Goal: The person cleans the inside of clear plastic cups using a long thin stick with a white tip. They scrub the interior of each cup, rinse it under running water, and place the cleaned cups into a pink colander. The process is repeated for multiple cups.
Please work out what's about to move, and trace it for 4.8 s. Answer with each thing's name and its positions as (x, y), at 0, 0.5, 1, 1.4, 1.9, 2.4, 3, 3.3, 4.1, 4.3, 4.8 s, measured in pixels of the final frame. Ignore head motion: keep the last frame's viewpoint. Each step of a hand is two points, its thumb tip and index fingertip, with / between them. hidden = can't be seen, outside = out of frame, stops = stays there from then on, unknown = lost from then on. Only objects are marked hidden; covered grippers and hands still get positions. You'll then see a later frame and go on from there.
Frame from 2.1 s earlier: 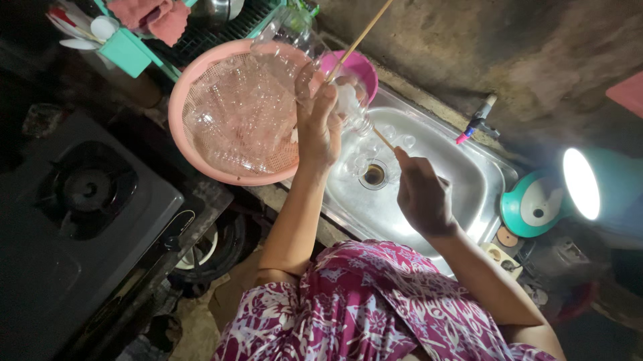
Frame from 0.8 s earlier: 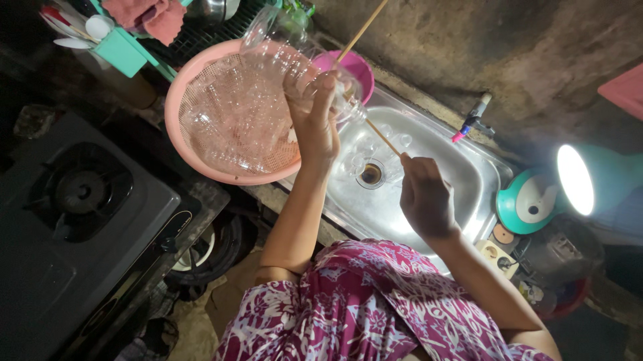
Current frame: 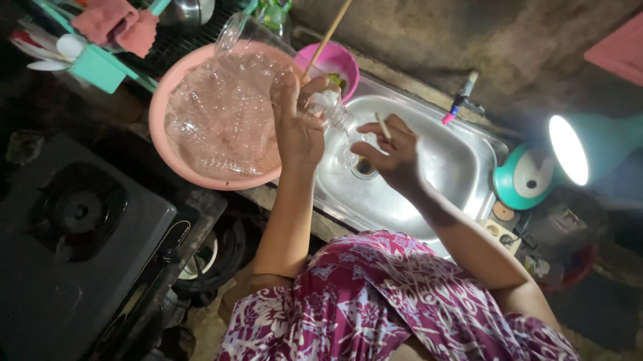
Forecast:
clear plastic bottle: (279, 73) (264, 79) (274, 84) (267, 97) (311, 118) (359, 150) (348, 179) (349, 177) (348, 160) hidden hidden
thin wooden stick: (384, 128) (435, 88) (369, 78) (429, 79) (329, 126) (377, 124) (363, 173) (360, 181) (368, 137) (371, 126) (377, 130)
white tissue wad: (330, 104) (352, 128) (363, 132) (380, 131) (372, 142) (401, 138) (390, 185) (385, 189) (384, 166) (371, 163) (369, 155)
left hand: (288, 78)/(292, 69) (273, 87)/(274, 76) (282, 92)/(283, 82) (262, 106)/(270, 95) (286, 114)/(326, 103) (328, 154)/(369, 168) (359, 208)/(357, 184) (355, 205)/(355, 182) (379, 170)/(375, 164) (368, 153)/(370, 153) (351, 146)/(352, 146)
right hand: (355, 149)/(360, 132) (381, 131)/(383, 133) (356, 136)/(354, 122) (401, 128)/(401, 121) (346, 146)/(347, 127) (386, 139)/(388, 136) (385, 181)/(388, 181) (384, 185)/(384, 186) (388, 168)/(377, 165) (384, 168)/(379, 156) (393, 172)/(389, 168)

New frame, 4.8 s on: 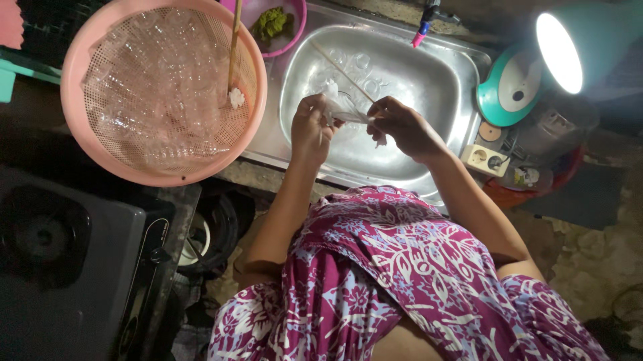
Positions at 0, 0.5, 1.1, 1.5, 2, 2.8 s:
thin wooden stick: (346, 75) (345, 61) (382, 39) (359, 37) (330, 117) (348, 122)
white tissue wad: (344, 106) (347, 120) (349, 107) (347, 102) (314, 103) (331, 126)
left hand: (320, 100)/(321, 100) (341, 105)/(332, 96) (362, 130)/(344, 99) (340, 122)/(335, 111) (314, 104)/(315, 94) (335, 116)/(332, 106)
right hand: (376, 121)/(371, 117) (355, 131)/(366, 121) (370, 102)/(383, 106) (361, 113)/(355, 87) (326, 135)/(320, 113) (365, 133)/(346, 101)

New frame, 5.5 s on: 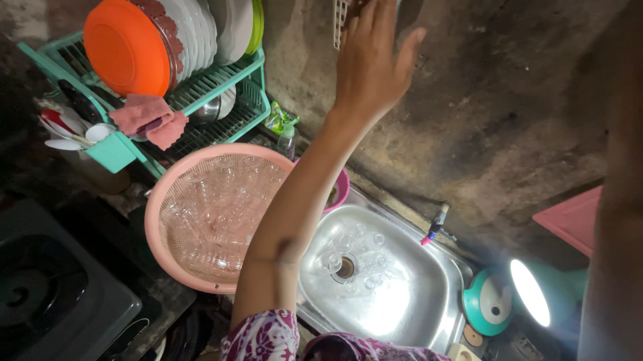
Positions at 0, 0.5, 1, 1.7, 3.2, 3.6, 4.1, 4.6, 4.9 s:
thin wooden stick: hidden hidden hidden (366, 350) (362, 331) (373, 332) (394, 329) (378, 332) (371, 333)
white tissue wad: hidden hidden hidden (334, 296) (320, 310) (334, 302) (333, 304) (326, 318) (360, 280)
left hand: (420, 32)/outside (438, 17)/outside (404, 87)/(381, 50) (328, 299)/(331, 281) (311, 300)/(318, 297) (333, 297)/(324, 280) (330, 298)/(328, 287) (319, 309)/(314, 297) (264, 273)/(261, 258)

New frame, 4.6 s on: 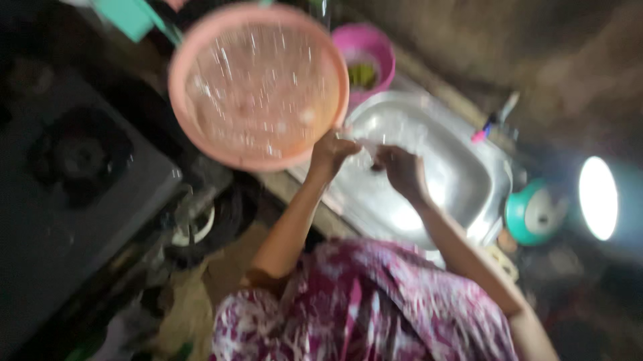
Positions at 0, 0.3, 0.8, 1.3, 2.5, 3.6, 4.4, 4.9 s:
clear plastic bottle with small label: hidden (271, 107) (292, 72) (333, 89) (370, 88) (366, 103) (350, 115) (344, 113)
thin wooden stick: (419, 156) (409, 161) (401, 144) (427, 158) (413, 138) (402, 151) (389, 152) (387, 154)
white tissue wad: (362, 146) (406, 106) (376, 118) (396, 134) (393, 105) (376, 114) (358, 124) (349, 121)
left hand: (355, 139)/(351, 127) (298, 108)/(294, 92) (315, 85)/(311, 48) (303, 58)/(325, 63) (355, 70)/(353, 60) (352, 75)/(337, 68) (325, 95)/(314, 82) (317, 96)/(319, 86)
right hand: (384, 147)/(380, 143) (405, 142)/(409, 118) (391, 142)/(387, 123) (421, 158)/(414, 141) (434, 168)/(426, 149) (423, 168)/(414, 157) (409, 172)/(402, 163) (410, 177)/(408, 164)

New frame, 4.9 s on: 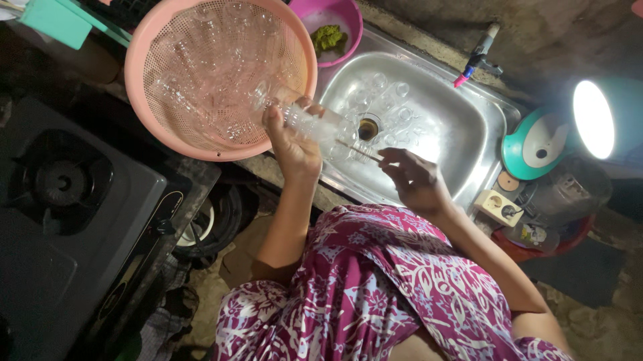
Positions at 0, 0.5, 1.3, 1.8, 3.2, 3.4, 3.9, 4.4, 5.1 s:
clear plastic bottle with small label: (307, 120) (312, 123) (320, 123) (319, 122) (323, 123) (317, 120) (322, 117) (328, 118) (339, 116)
thin wooden stick: (360, 151) (362, 145) (361, 141) (363, 151) (369, 148) (370, 151) (363, 134) (355, 128) (354, 138)
white tissue wad: (315, 127) (304, 129) (311, 126) (311, 134) (319, 125) (316, 126) (309, 115) (298, 105) (301, 101)
left hand: (274, 111)/(278, 99) (265, 111)/(289, 93) (280, 110)/(290, 97) (280, 111)/(287, 97) (283, 111)/(304, 97) (263, 112)/(299, 91) (276, 109)/(300, 89) (278, 113)/(294, 94) (300, 111)/(319, 88)
right hand: (387, 169)/(382, 157) (404, 164)/(401, 156) (403, 158)/(397, 151) (404, 164)/(397, 159) (404, 159)/(397, 156) (418, 168)/(408, 162) (418, 174)/(407, 161) (393, 158)/(398, 151) (402, 167)/(400, 166)

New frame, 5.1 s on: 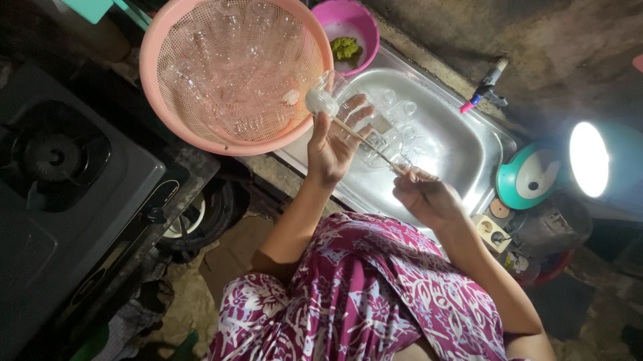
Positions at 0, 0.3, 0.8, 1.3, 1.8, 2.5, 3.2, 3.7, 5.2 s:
clear plastic bottle with small label: (357, 120) (371, 109) (359, 119) (359, 119) (356, 108) (357, 112) (354, 112) (365, 108) (363, 102)
thin wooden stick: (367, 143) (376, 138) (364, 146) (365, 144) (364, 136) (366, 130) (364, 142) (374, 134) (369, 124)
white tissue wad: (320, 100) (340, 89) (321, 98) (329, 94) (327, 88) (330, 85) (329, 97) (341, 85) (337, 76)
left hand: (321, 109)/(340, 90) (337, 113)/(323, 77) (348, 121)/(344, 88) (348, 123)/(348, 87) (361, 113)/(332, 77) (357, 114)/(349, 88) (366, 118)/(326, 77) (351, 117)/(331, 75) (339, 85)/(323, 53)
right hand: (410, 178)/(409, 177) (403, 179)/(401, 177) (393, 184)/(394, 180) (396, 193)/(396, 183) (392, 176)/(393, 174) (390, 178)/(387, 172) (394, 180)/(392, 178) (403, 172)/(395, 170) (398, 164)/(396, 162)

